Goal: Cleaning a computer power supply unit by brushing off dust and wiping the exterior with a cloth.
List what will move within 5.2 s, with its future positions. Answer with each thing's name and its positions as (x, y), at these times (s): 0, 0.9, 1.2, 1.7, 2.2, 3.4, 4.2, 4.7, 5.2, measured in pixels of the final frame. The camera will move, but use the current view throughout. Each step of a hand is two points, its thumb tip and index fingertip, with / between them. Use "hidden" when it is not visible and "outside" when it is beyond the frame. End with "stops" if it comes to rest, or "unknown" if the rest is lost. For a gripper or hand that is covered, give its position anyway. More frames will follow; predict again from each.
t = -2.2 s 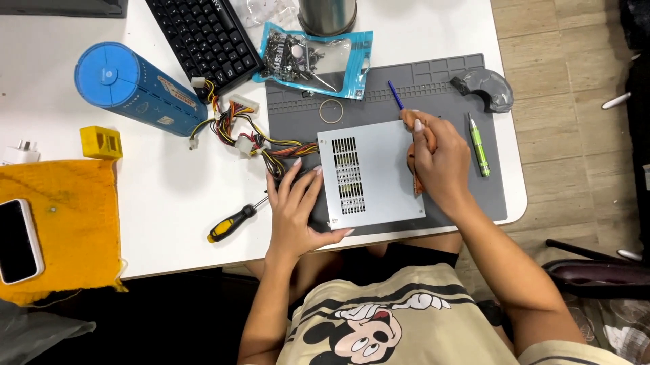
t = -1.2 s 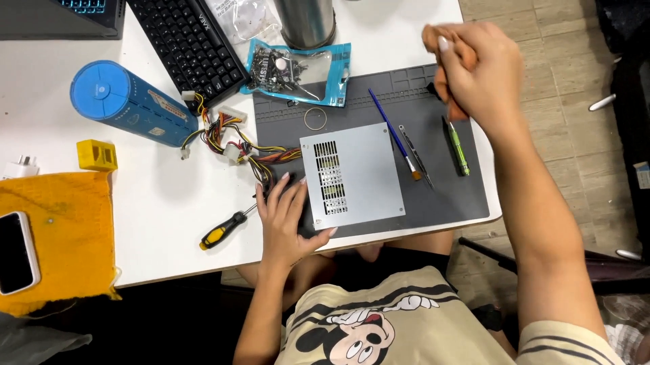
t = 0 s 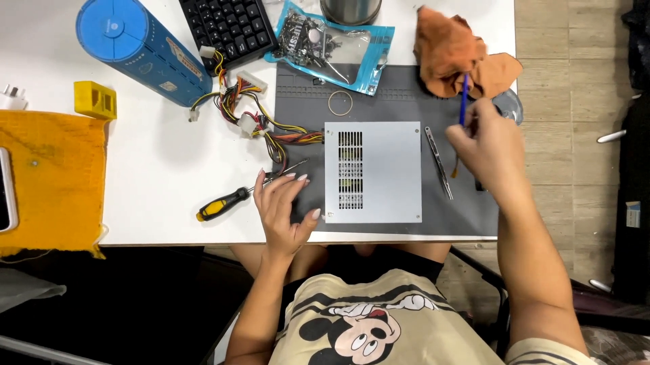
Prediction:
blue-handled paintbrush: (461, 124) (433, 109) (435, 100) (431, 101) (405, 100) (368, 79) (291, 79) (299, 70) (377, 67)
left hand: (321, 209)/(305, 178) (298, 193)/(300, 187) (299, 191)/(300, 186) (301, 191)/(302, 186) (299, 191)/(302, 188) stops
right hand: (455, 131)/(467, 127) (442, 134)/(440, 140) (453, 110)/(450, 117) (459, 114)/(456, 119) (424, 129)/(423, 141) (379, 113)/(381, 135) (346, 110)/(348, 127) (355, 104)/(357, 120) (413, 96)/(412, 113)

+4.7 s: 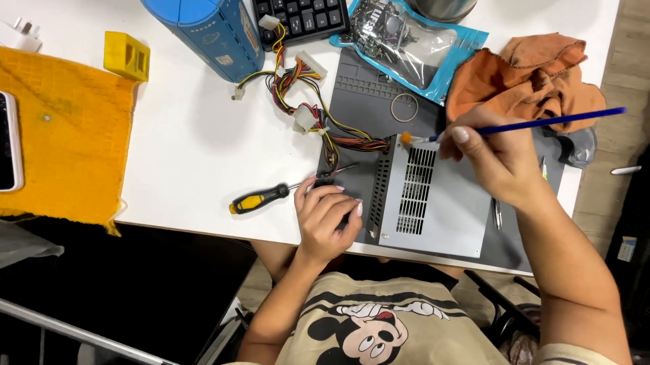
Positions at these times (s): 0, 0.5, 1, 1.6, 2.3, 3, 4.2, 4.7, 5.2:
blue-handled paintbrush: (513, 127) (572, 137) (586, 277) (529, 285) (491, 264) (481, 259) (491, 230) (502, 236) (503, 218)
right hand: (460, 129)/(448, 144) (524, 131)/(509, 146) (544, 262)/(527, 269) (515, 285)/(492, 277) (463, 262)/(449, 272) (456, 255)/(449, 263) (467, 233)/(457, 250) (477, 235)/(467, 253) (463, 219)/(451, 232)

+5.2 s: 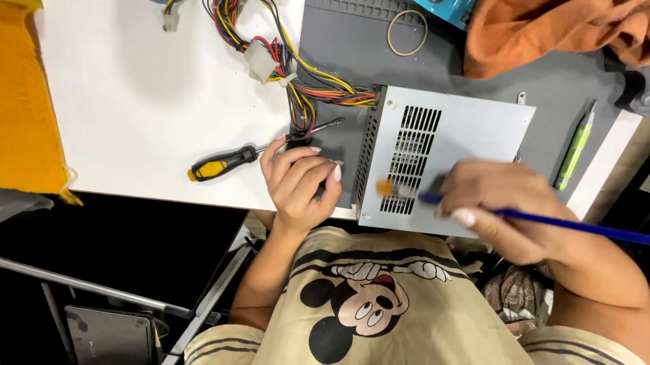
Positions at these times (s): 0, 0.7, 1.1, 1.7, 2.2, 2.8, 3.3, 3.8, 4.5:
gray power supply unit with cables: (443, 160) (443, 160) (443, 160) (443, 160) (443, 160) (443, 160) (443, 160) (443, 160) (493, 151)
blue-handled paintbrush: (516, 214) (557, 277) (502, 240) (559, 89) (644, 212) outside outside (570, 206) (574, 257)
left hand: (336, 165)/(335, 172) (335, 175)/(337, 179) (336, 174)/(339, 179) (327, 183)/(332, 182) (360, 199)/(356, 195) (402, 221)/(397, 213) (351, 170)/(356, 165) (341, 127)/(355, 68) (377, 142)/(368, 135)
right hand: (460, 212)/(444, 221) (482, 262)/(457, 257) (462, 239)/(443, 238) (537, 107)/(509, 128) (608, 216)/(570, 234) (616, 174)/(580, 176) (602, 148)/(567, 152) (565, 191)/(569, 162) (580, 248)/(592, 210)

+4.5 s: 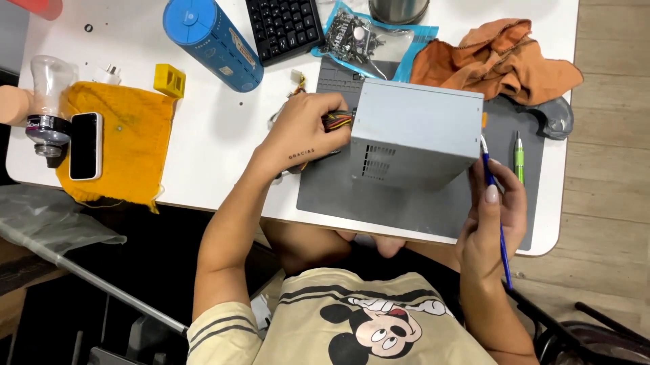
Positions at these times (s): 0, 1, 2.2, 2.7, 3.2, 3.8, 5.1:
gray power supply unit with cables: (416, 132) (412, 170) stops
blue-handled paintbrush: (495, 203) (436, 141) (406, 110) (416, 153) (453, 157) (438, 120) (567, 138)
left hand: (347, 130)/(342, 127) (333, 177)/(324, 162) stops
right hand: (491, 191)/(495, 167) (404, 142)/(402, 145) (381, 135)/(383, 143) (387, 167)/(387, 170) (422, 160)/(432, 175) (409, 130)/(412, 135) (541, 135)/(535, 135)

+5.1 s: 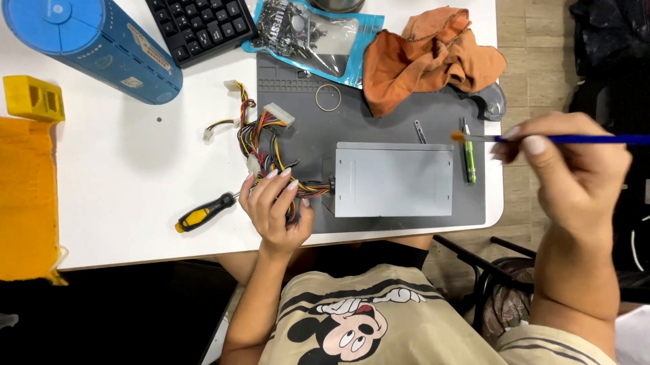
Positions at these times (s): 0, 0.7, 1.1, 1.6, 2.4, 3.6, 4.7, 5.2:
gray power supply unit with cables: (393, 180) (393, 180) (393, 180) (393, 180) (393, 180) (393, 180) (398, 180) (400, 151)
blue-handled paintbrush: (554, 139) (543, 176) (503, 188) (458, 171) (487, 203) (571, 199) (528, 157) (523, 172)
left hand: (299, 197)/(295, 188) (298, 198)/(294, 188) (299, 197)/(295, 185) (299, 196)/(297, 186) (300, 198)/(296, 186) (331, 202)/(315, 182) (351, 205)/(295, 195) (356, 213)/(306, 193)
right hand: (529, 137)/(518, 135) (504, 172)/(487, 164) (431, 183)/(422, 184) (393, 170)/(385, 164) (429, 218)/(427, 223) (545, 199)/(519, 200) (503, 145)/(479, 140) (526, 169)/(505, 155)

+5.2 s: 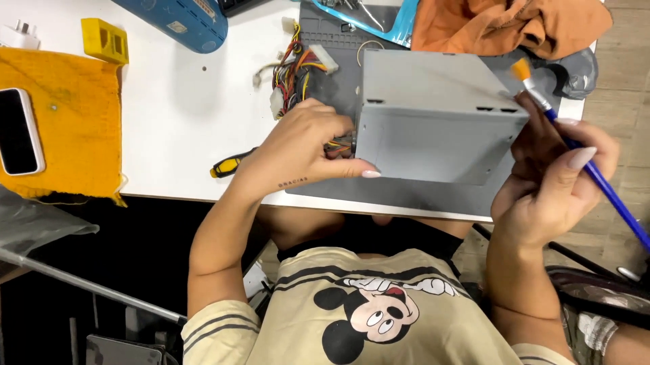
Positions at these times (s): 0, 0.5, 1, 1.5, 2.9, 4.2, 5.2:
gray power supply unit with cables: (435, 117) (413, 120) (405, 132) stops
rust-orange cleaning cloth: (508, 25) (508, 25) (508, 25) (508, 25) (508, 25) (436, 110) (427, 146)
blue-handled paintbrush: (583, 157) (549, 199) (564, 170) (572, 106) (467, 128) hidden (444, 58)
left hand: (373, 179)/(326, 150) (364, 184)/(339, 162) (357, 185)/(336, 165) (352, 182)/(336, 163) (358, 188)/(340, 161) (362, 183)/(340, 160) (337, 165)/(336, 162)
right hand: (586, 152)/(566, 134) (535, 185)/(525, 172) (604, 170)/(585, 173) (550, 113)/(544, 150) (461, 146)/(481, 148) (448, 104)/(422, 67) (389, 184)/(351, 173)

